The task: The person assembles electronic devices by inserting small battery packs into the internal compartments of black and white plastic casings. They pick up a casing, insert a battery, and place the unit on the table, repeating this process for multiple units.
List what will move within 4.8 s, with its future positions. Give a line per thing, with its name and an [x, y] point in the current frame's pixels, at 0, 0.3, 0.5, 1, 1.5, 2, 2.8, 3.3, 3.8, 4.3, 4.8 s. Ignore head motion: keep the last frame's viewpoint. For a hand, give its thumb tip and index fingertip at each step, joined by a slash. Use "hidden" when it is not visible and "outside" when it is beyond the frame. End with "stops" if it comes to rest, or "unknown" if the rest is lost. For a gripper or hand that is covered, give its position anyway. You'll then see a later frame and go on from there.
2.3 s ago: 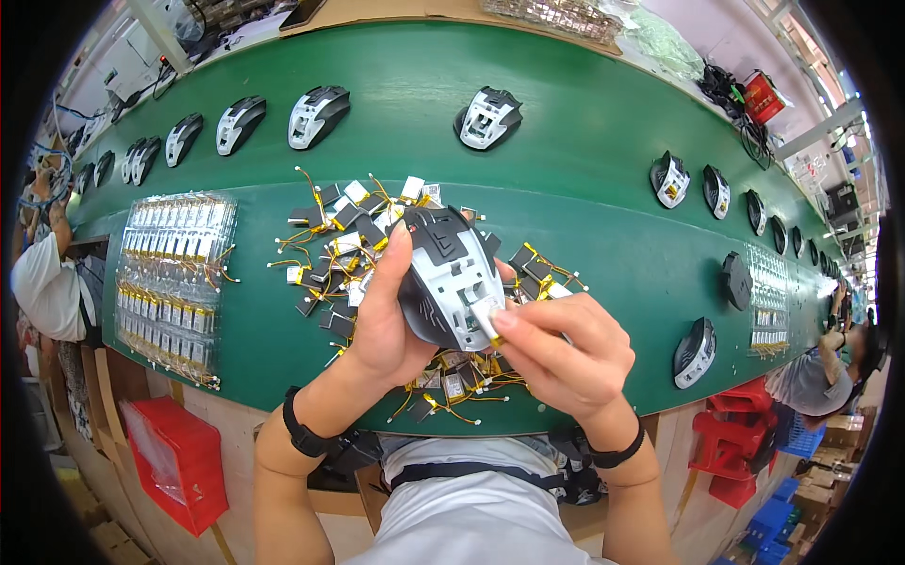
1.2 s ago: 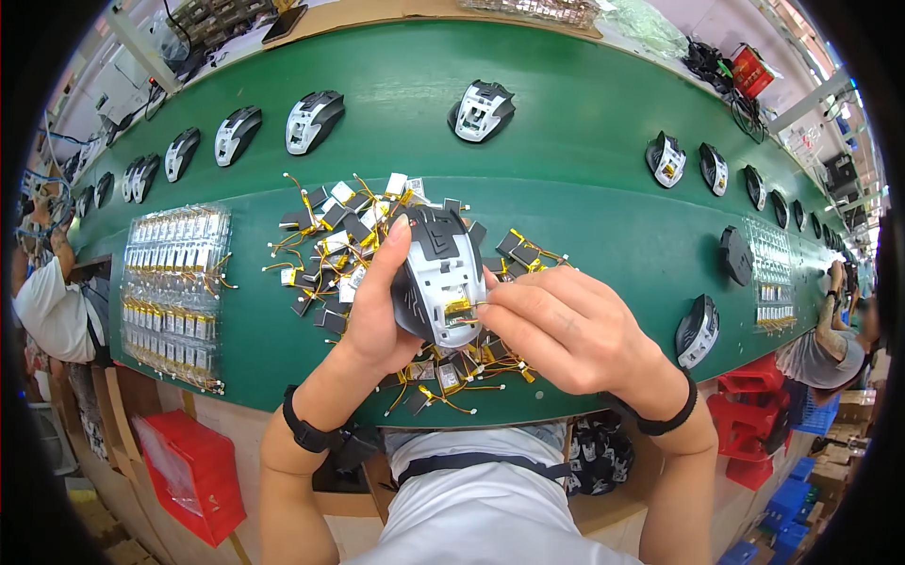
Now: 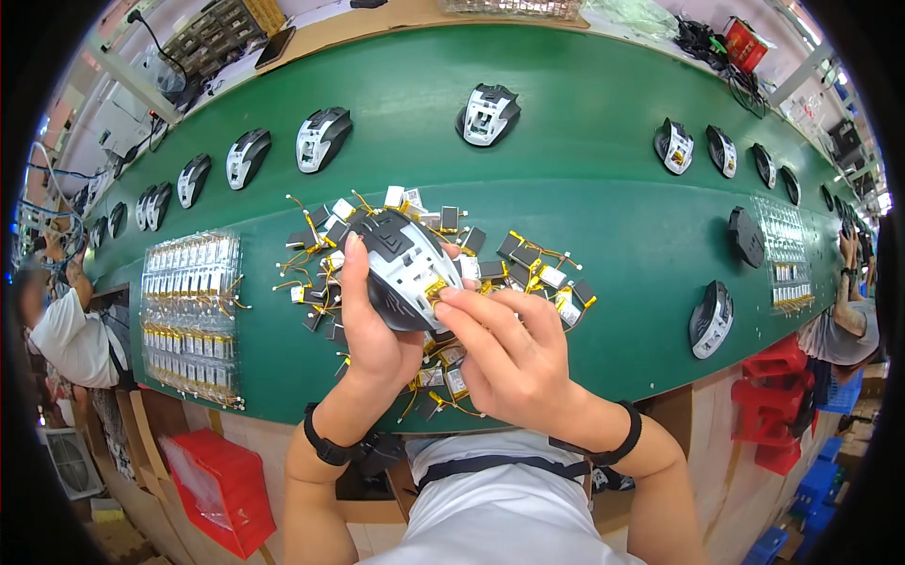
black and white mouse casing: [407, 271] [405, 273] [410, 274] [531, 151] [589, 146] stops
black and white mouse casing: [488, 114] [488, 114] [488, 114] [488, 114] [506, 105] [517, 100] [399, 245] [385, 283] [380, 285] [374, 283] [340, 284]
small battery pack with yellow tape: [437, 290] [435, 302] [431, 301] [544, 188] [588, 159] stops
left hand: [344, 243]/[420, 229] [341, 243]/[421, 230] [344, 243]/[422, 233] [524, 113]/[516, 119] [537, 96]/[506, 68] [540, 121]/[491, 84] [371, 223]/[433, 184] [344, 228]/[406, 182] [347, 229]/[410, 196] [346, 234]/[415, 195] [271, 309]/[314, 174]
right hand: [473, 344]/[453, 306] [465, 350]/[444, 325] [482, 352]/[436, 330] [536, 273]/[534, 249] [552, 265]/[553, 250] [510, 301]/[505, 294] [473, 312]/[479, 298] [483, 343]/[463, 318] [467, 327]/[443, 315] [467, 334]/[460, 316] [436, 334]/[424, 341]

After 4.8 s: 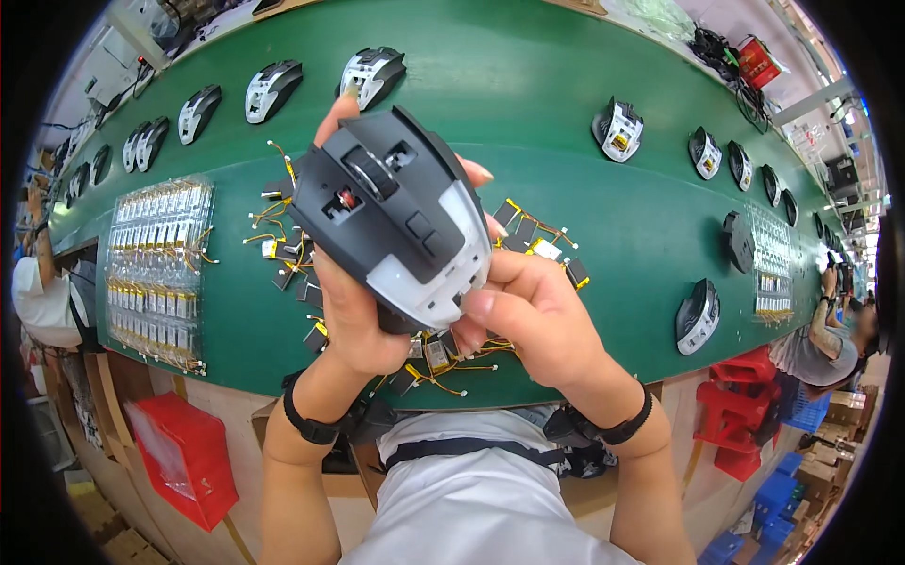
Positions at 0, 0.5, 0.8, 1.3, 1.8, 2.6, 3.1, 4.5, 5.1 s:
black and white mouse casing: [393, 219] [409, 245] [406, 203] [417, 211] [418, 212] [420, 221] [383, 212] [561, 94] [561, 94]
small battery pack with yellow tape: hidden hidden [550, 288] [479, 251] [437, 255] [447, 256] [413, 237] [560, 109] [560, 109]
left hand: [285, 248]/[351, 95] [313, 268]/[356, 116] [314, 181]/[396, 110] [347, 173]/[427, 150] [355, 175]/[437, 153] [359, 180]/[438, 156] [316, 186]/[391, 154] [486, 79]/[442, 44] [451, 76]/[399, 58]
right hand: [467, 299]/[447, 306] [458, 317]/[439, 311] [517, 309]/[507, 271] [459, 267]/[473, 225] [468, 282]/[467, 257] [495, 285]/[490, 258] [435, 291]/[424, 261] [509, 231]/[509, 204] [504, 204]/[518, 199]

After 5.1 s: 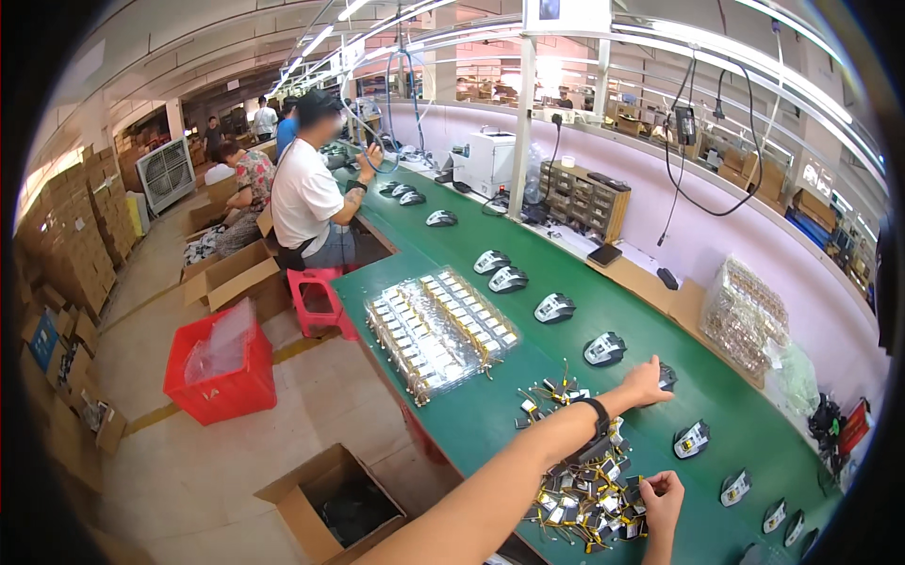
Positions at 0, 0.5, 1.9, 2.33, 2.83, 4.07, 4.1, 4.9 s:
black and white mouse casing: [660, 377] [660, 416] [662, 431] [662, 415] [677, 414] [672, 442] [671, 443] [662, 441]
left hand: [667, 397]/[651, 367] [626, 387]/[642, 410] [641, 437]/[646, 440] [635, 432]/[647, 436] [641, 434]/[657, 427] [644, 418]/[663, 440] [644, 419]/[662, 441] [638, 411]/[654, 437]
right hand: [643, 482]/[651, 483] [643, 491]/[649, 491] [658, 498]/[665, 493] [666, 489]/[665, 487] [654, 487]/[650, 484] [647, 501]/[654, 481] [646, 501]/[654, 481] [644, 487]/[644, 477]

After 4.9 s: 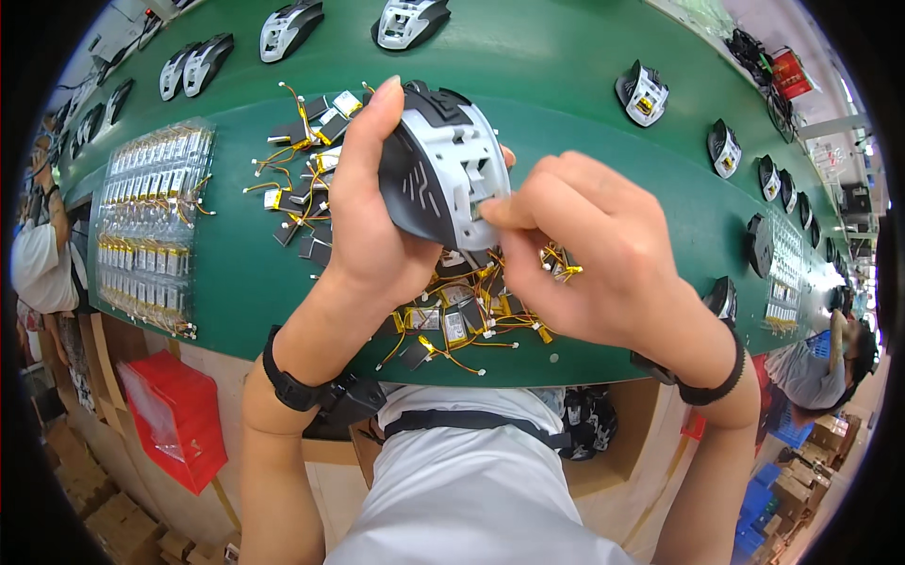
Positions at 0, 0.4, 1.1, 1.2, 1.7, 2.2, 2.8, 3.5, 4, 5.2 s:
black and white mouse casing: [443, 167] [437, 168] [449, 174] [456, 179] [467, 180] [461, 189] [474, 200] [459, 183] [451, 175] [476, 190]
small battery pack with yellow tape: hidden [581, 269] [587, 294] [613, 302] [549, 237] hidden hidden [537, 260] [517, 234] [507, 237]
left hand: [380, 87]/[467, 111] [371, 93]/[475, 101] [367, 92]/[498, 90] [367, 102]/[511, 98] [403, 108]/[507, 112] [384, 108]/[500, 125] [429, 113]/[508, 144] [375, 128]/[484, 98] [378, 115]/[481, 114] [404, 120]/[503, 125]
right hand: [522, 228]/[503, 218] [521, 246]/[516, 227] [541, 292]/[541, 241] [566, 310]/[581, 247] [555, 229]/[545, 189] [529, 273]/[522, 234] [532, 265]/[535, 269] [552, 252]/[538, 223] [525, 256]/[541, 209] [554, 272]/[562, 245]

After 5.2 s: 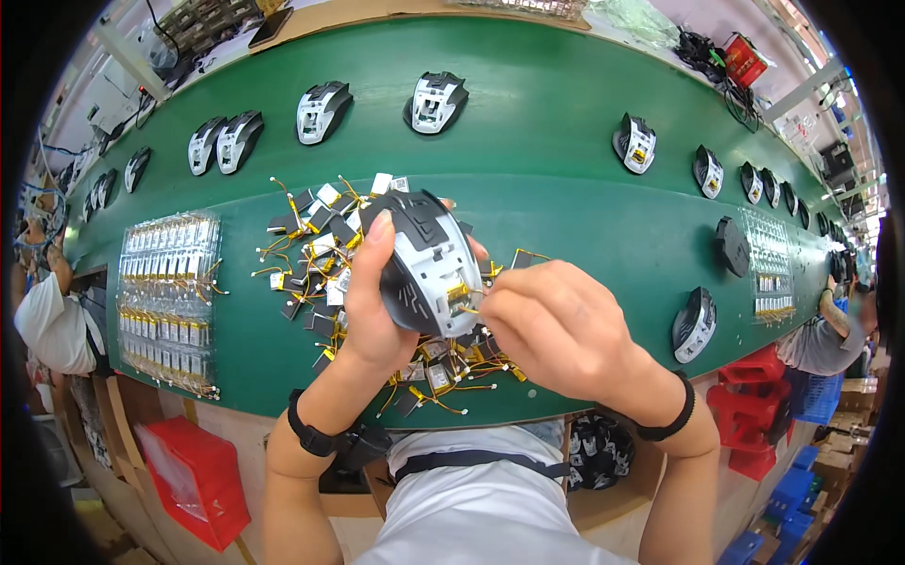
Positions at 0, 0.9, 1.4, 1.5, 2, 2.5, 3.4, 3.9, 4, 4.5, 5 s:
black and white mouse casing: [427, 264] [394, 257] [395, 257] [395, 263] [434, 246] [574, 151] stops
black and white mouse casing: [436, 103] [436, 103] [436, 103] [436, 103] [436, 103] [436, 103] [467, 136] [418, 227] [427, 238] [412, 249] [417, 254]
small battery pack with yellow tape: [460, 297] [425, 281] [430, 281] [432, 288] [449, 293] [568, 158] stops
small battery pack with yellow tape: hidden hidden hidden hidden hidden hidden [561, 236] [523, 313] hidden hidden hidden
left hand: [365, 217]/[448, 203] [323, 223]/[404, 197] [324, 230]/[402, 198] [326, 232]/[407, 198] [391, 181]/[463, 187] [555, 120]/[539, 100] [444, 97]/[483, 115] [430, 240]/[455, 190] [422, 236]/[461, 194] [413, 276]/[441, 182] [357, 223]/[442, 186]
right hand: [501, 320]/[498, 298] [468, 333]/[446, 292] [468, 337]/[448, 304] [466, 335]/[448, 308] [552, 306]/[546, 284] [586, 289]/[589, 272] [567, 273]/[556, 250] [529, 295]/[526, 285] [518, 300]/[517, 292] [489, 306]/[493, 308] [486, 314]/[499, 311]

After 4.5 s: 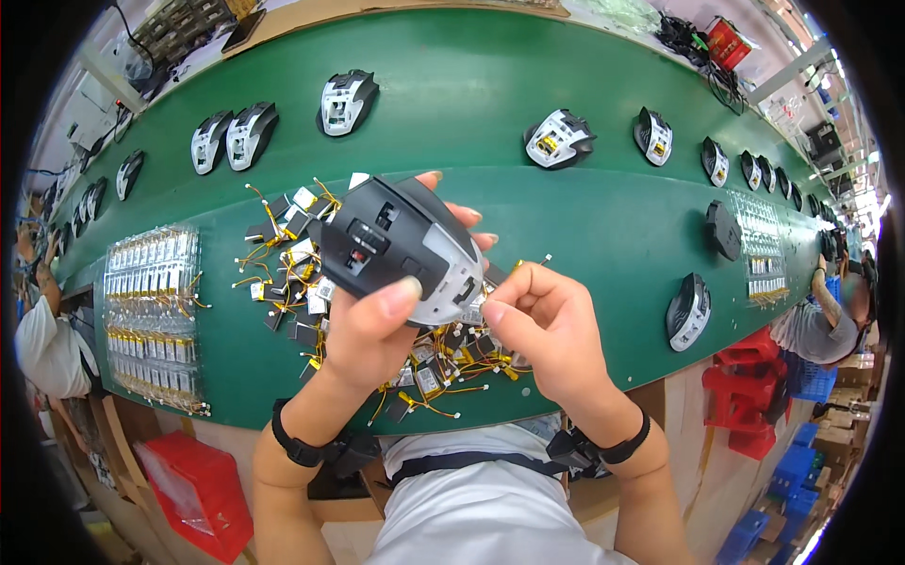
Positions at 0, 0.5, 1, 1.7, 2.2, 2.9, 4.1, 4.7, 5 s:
black and white mouse casing: [402, 251] [411, 257] [453, 259] [801, 344] [584, 301] [475, 367] [471, 273] [442, 273] [434, 275]
small battery pack with yellow tape: hidden hidden hidden hidden [675, 367] hidden [585, 285] [559, 304] [531, 284]
left hand: [405, 281]/[429, 178] [341, 226]/[431, 182] [434, 220]/[466, 151] unknown
right hand: [487, 308]/[491, 309] [484, 316]/[498, 312] [513, 367]/[519, 367] [631, 394]/[659, 412] [621, 367]/[636, 361] [510, 321]/[528, 327] [566, 297]/[560, 269] [529, 332]/[523, 279] [541, 302]/[557, 231]

